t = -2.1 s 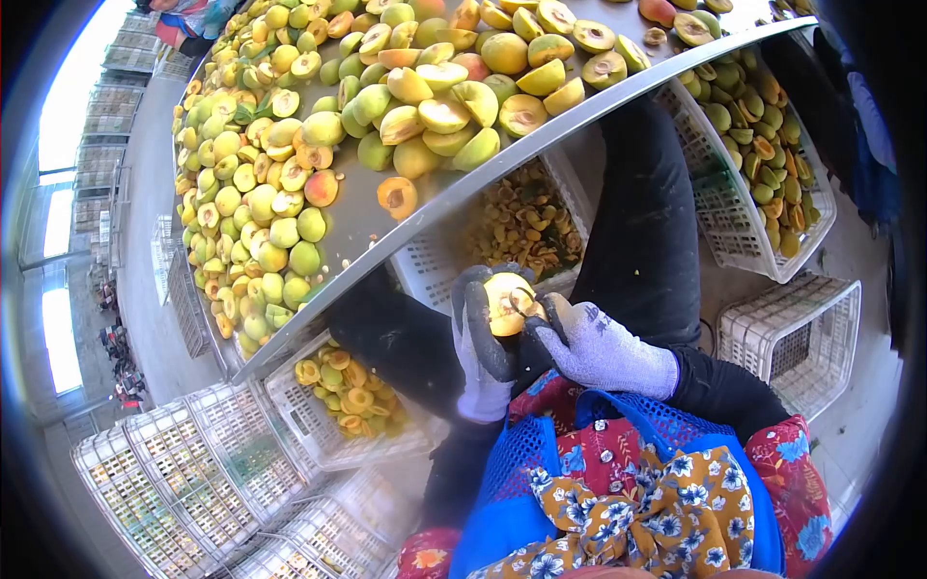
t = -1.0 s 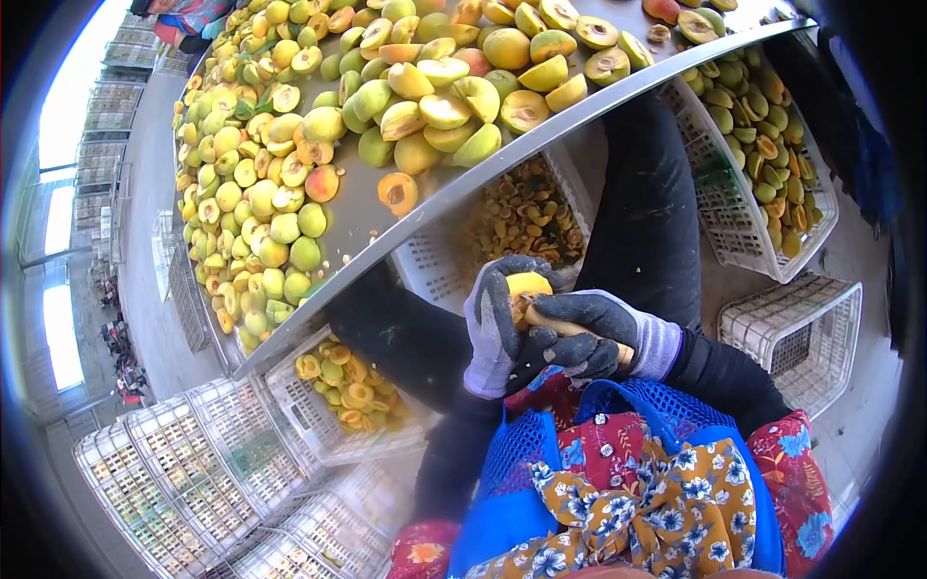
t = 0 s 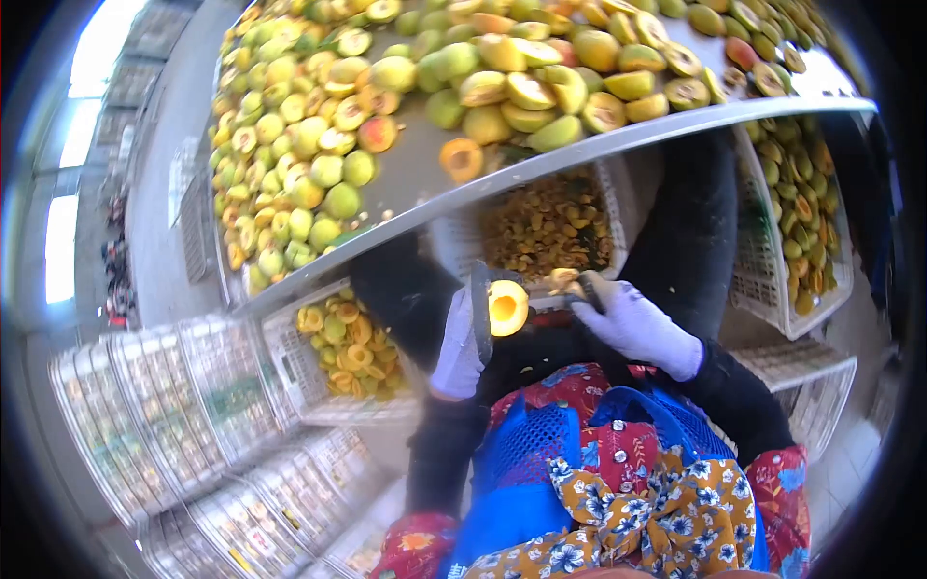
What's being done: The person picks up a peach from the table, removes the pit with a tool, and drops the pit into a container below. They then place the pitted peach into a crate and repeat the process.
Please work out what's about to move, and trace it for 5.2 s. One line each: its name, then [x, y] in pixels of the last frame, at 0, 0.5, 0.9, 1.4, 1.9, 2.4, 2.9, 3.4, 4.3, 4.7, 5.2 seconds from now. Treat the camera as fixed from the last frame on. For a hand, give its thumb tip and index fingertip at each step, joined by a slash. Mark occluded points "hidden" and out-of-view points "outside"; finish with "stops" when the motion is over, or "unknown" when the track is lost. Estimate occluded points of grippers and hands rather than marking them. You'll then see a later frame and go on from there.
wooden-handled pitting tool: [582, 287] [564, 284] [559, 272] [515, 288] [537, 291] [568, 283] [565, 252] [574, 259] [568, 250] [554, 227] [541, 253]
orange peach half: [461, 159] [461, 159] [461, 159] [461, 159] [461, 159] [461, 159] [461, 159] [461, 159] [461, 159] [483, 184] [519, 241]
peach pit with yellow flesh: [563, 278] [540, 262] [541, 254] [501, 270] [509, 263] [540, 257] [535, 236] [541, 239] hidden hidden hidden
left hand: [488, 275]/[514, 279] [377, 324]/[351, 310] [348, 314]/[332, 304] [364, 351]/[348, 340] [378, 378]/[375, 368] [532, 272]/[540, 237] [541, 256]/[535, 205] [529, 242]/[530, 203] [444, 164]/[418, 136] [458, 156]/[478, 148] [480, 198]/[519, 206]
right hand: [574, 306]/[583, 293] [545, 276]/[549, 282] [543, 260]/[551, 271] [502, 284]/[516, 289] [515, 275]/[527, 280] [558, 267]/[558, 300] [562, 247]/[562, 275] [561, 255]/[567, 275] [567, 259]/[584, 268] [551, 253]/[567, 236] [538, 284]/[562, 252]

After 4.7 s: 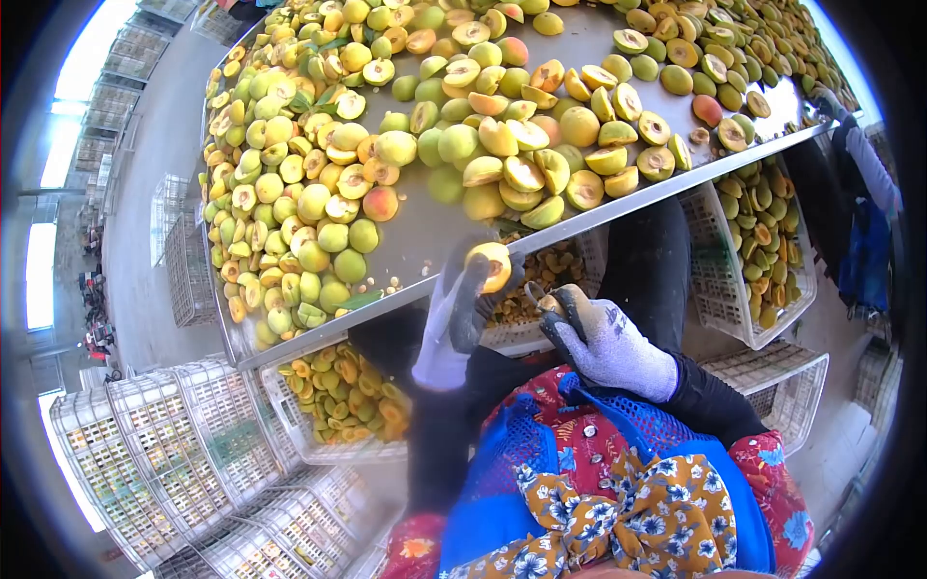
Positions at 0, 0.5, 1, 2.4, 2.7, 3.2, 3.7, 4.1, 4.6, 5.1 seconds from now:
wooden-handled pitting tool: [549, 305] [538, 323] [567, 349] [566, 296] [545, 311] [544, 316] [546, 322] [559, 337] [572, 363] [581, 377]
orange peach half: [490, 268] [519, 312] [533, 314] hidden hidden hidden hidden hidden hidden hidden
yellow peach half: [482, 171] [482, 171] [482, 171] [466, 242] [512, 298] [509, 307] [521, 306] [524, 306] [540, 315] [559, 347]
left hand: [474, 253]/[485, 237] [491, 284]/[519, 285] [514, 295]/[540, 292] [431, 241]/[447, 220] [467, 273]/[490, 259] [491, 294]/[506, 282] [506, 303]/[505, 282] [513, 307]/[512, 289] [520, 310]/[527, 300] [542, 335]/[558, 325]
right hand: [548, 326]/[559, 311] [537, 347]/[554, 320] [552, 329]/[553, 362] [565, 307]/[570, 315] [545, 339]/[562, 312] [543, 343]/[559, 317] [544, 339]/[538, 335] [543, 338]/[547, 354] [547, 341]/[552, 364] [570, 352]/[567, 382]

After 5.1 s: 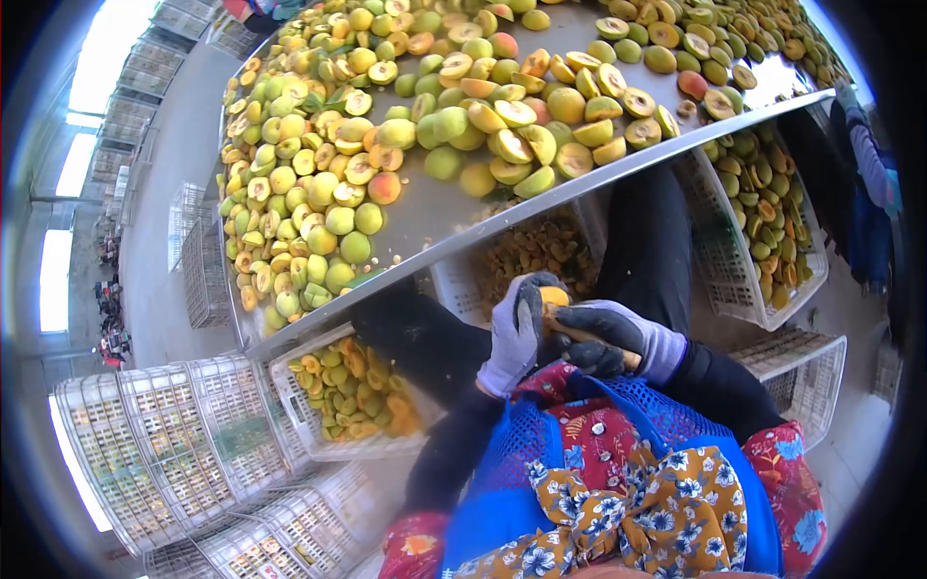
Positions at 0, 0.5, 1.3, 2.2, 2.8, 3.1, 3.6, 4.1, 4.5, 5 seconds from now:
wooden-handled pitting tool: [577, 334] [572, 340] [538, 327] [563, 304] [547, 307] [547, 284] [546, 327] [539, 333] [550, 345] [570, 353]
yellow peach half: [552, 303] [552, 315] [521, 297] hidden hidden hidden hidden hidden hidden hidden
green peach half: [355, 248] [355, 248] [355, 248] [363, 241] [509, 307] [524, 292] [521, 312] [521, 319] [532, 316] [549, 318]
left hand: [533, 289]/[551, 284] [529, 302]/[553, 294] [491, 290]/[510, 279] [384, 234]/[367, 230] [465, 283]/[514, 274] [508, 293]/[520, 281] [476, 296]/[518, 286] [492, 308]/[515, 299] [510, 308]/[526, 301] [532, 309]/[550, 304]
right hand: [564, 308]/[562, 340] [569, 317]/[560, 347] [531, 359]/[533, 346] [553, 289]/[551, 314] [548, 329]/[558, 306] [536, 308]/[546, 286] [549, 341]/[561, 325] [540, 351]/[555, 336] [542, 343]/[556, 370] [560, 329]/[565, 364]

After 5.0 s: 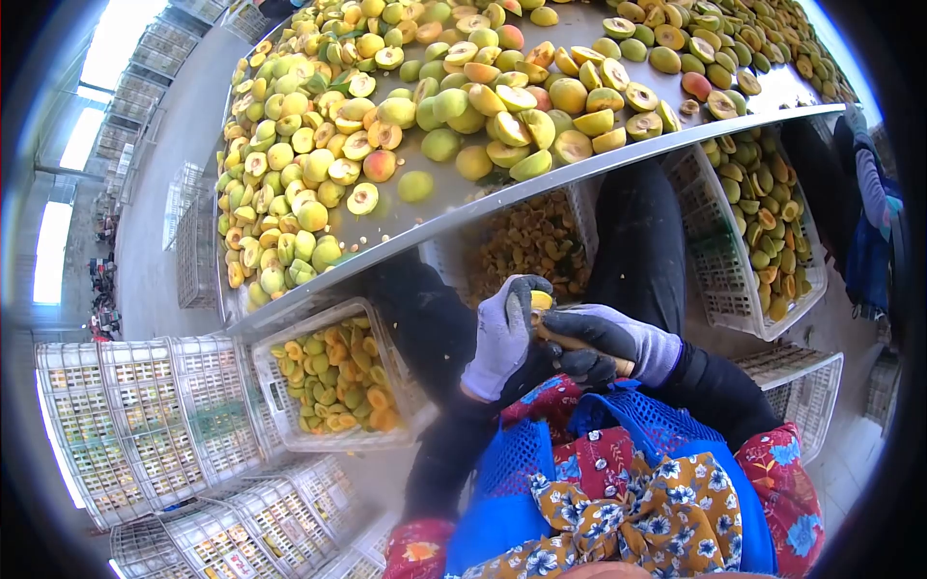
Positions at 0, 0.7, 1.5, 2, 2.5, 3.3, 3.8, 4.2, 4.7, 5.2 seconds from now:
wooden-handled pitting tool: [561, 339] [551, 358] [546, 254] [504, 233] [512, 250] [526, 247] [509, 227] [507, 245] [534, 249] [547, 244]
green peach half: [539, 303] [520, 296] hidden hidden hidden hidden hidden hidden hidden hidden
pale green peach half: [362, 198] [362, 198] [376, 186] [468, 216] [484, 216] hidden hidden hidden hidden hidden
green peach half: [414, 187] [414, 187] [414, 187] [414, 187] [414, 187] [414, 187] [448, 201] [488, 241] [507, 231] hidden
left hand: [521, 288]/[541, 286] [491, 270]/[517, 270] [385, 188]/[363, 182] [437, 197]/[477, 201] [467, 211]/[482, 208] [335, 247]/[319, 240] [426, 174]/[454, 169] [454, 202]/[485, 209] [465, 184]/[515, 209] [308, 262]/[282, 261]
right hand: [551, 311]/[554, 350] [542, 307]/[526, 347] [544, 266]/[547, 269] [505, 253]/[522, 238] [506, 268]/[506, 279] [526, 225]/[516, 255] [509, 243]/[516, 245] [505, 268]/[521, 253] [531, 228]/[524, 257] [542, 221]/[518, 230]

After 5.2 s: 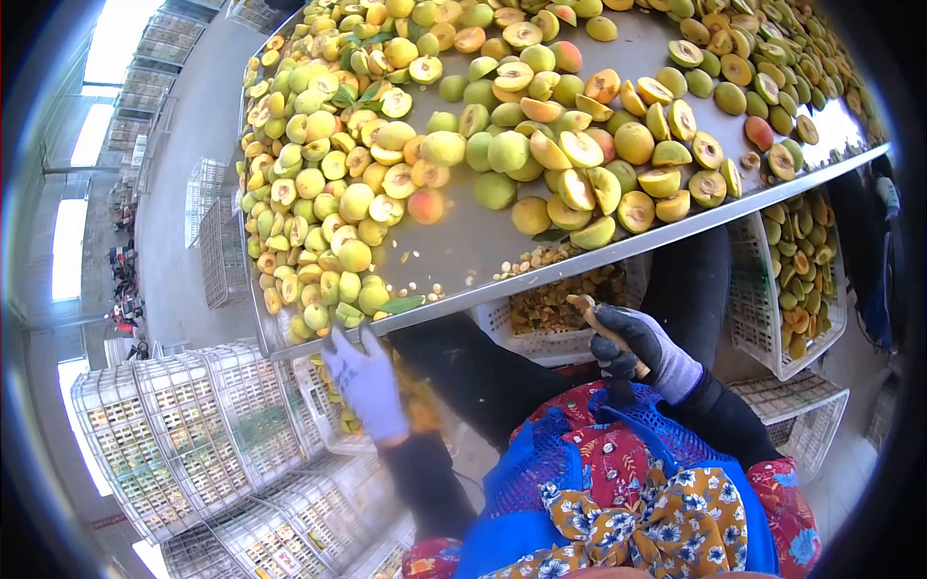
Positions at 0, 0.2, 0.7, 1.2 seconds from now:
wooden-handled pitting tool: [604, 327] [596, 326] [588, 320] [606, 304]
red-blushed peach half: [426, 206] [432, 204] [529, 297] [576, 322]
left hand: [364, 331]/[335, 326] [440, 214]/[412, 194] [471, 265]/[529, 262] [552, 309]/[572, 296]
right hand: [602, 307]/[577, 306] [591, 313]/[578, 300] [586, 345]/[598, 330] [590, 324]/[603, 305]

